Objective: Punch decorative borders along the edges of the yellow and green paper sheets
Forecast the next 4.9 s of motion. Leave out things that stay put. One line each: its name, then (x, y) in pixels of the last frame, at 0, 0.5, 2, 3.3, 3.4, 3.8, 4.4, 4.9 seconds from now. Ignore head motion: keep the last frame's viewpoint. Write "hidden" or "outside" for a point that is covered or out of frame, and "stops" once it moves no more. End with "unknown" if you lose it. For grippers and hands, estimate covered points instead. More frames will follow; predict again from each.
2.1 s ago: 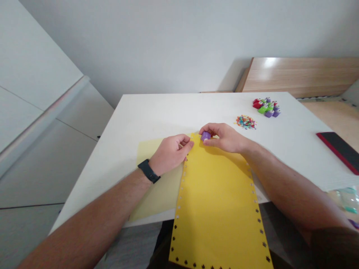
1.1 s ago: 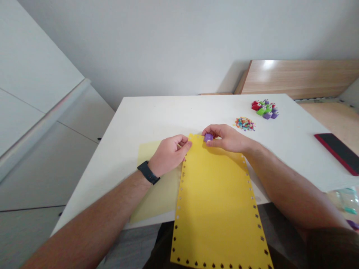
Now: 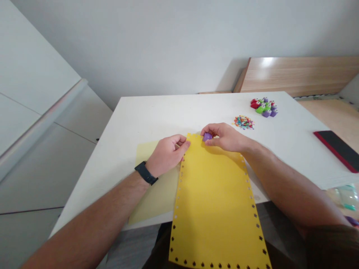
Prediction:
bright yellow paper sheet: (214, 194) (214, 194) (211, 190) (209, 190) (209, 190) (208, 191) (207, 191) (210, 189)

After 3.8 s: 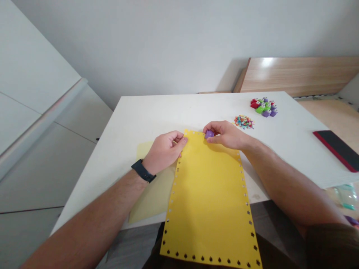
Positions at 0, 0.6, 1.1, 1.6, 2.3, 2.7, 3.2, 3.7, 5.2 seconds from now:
bright yellow paper sheet: (208, 190) (207, 190) (209, 188) (210, 187) (207, 186) (205, 188) (205, 188) (205, 189) (201, 197)
small purple craft punch: (209, 134) (209, 135) (209, 135) (210, 133) (212, 133) (211, 135) (211, 136) (210, 137) (205, 141)

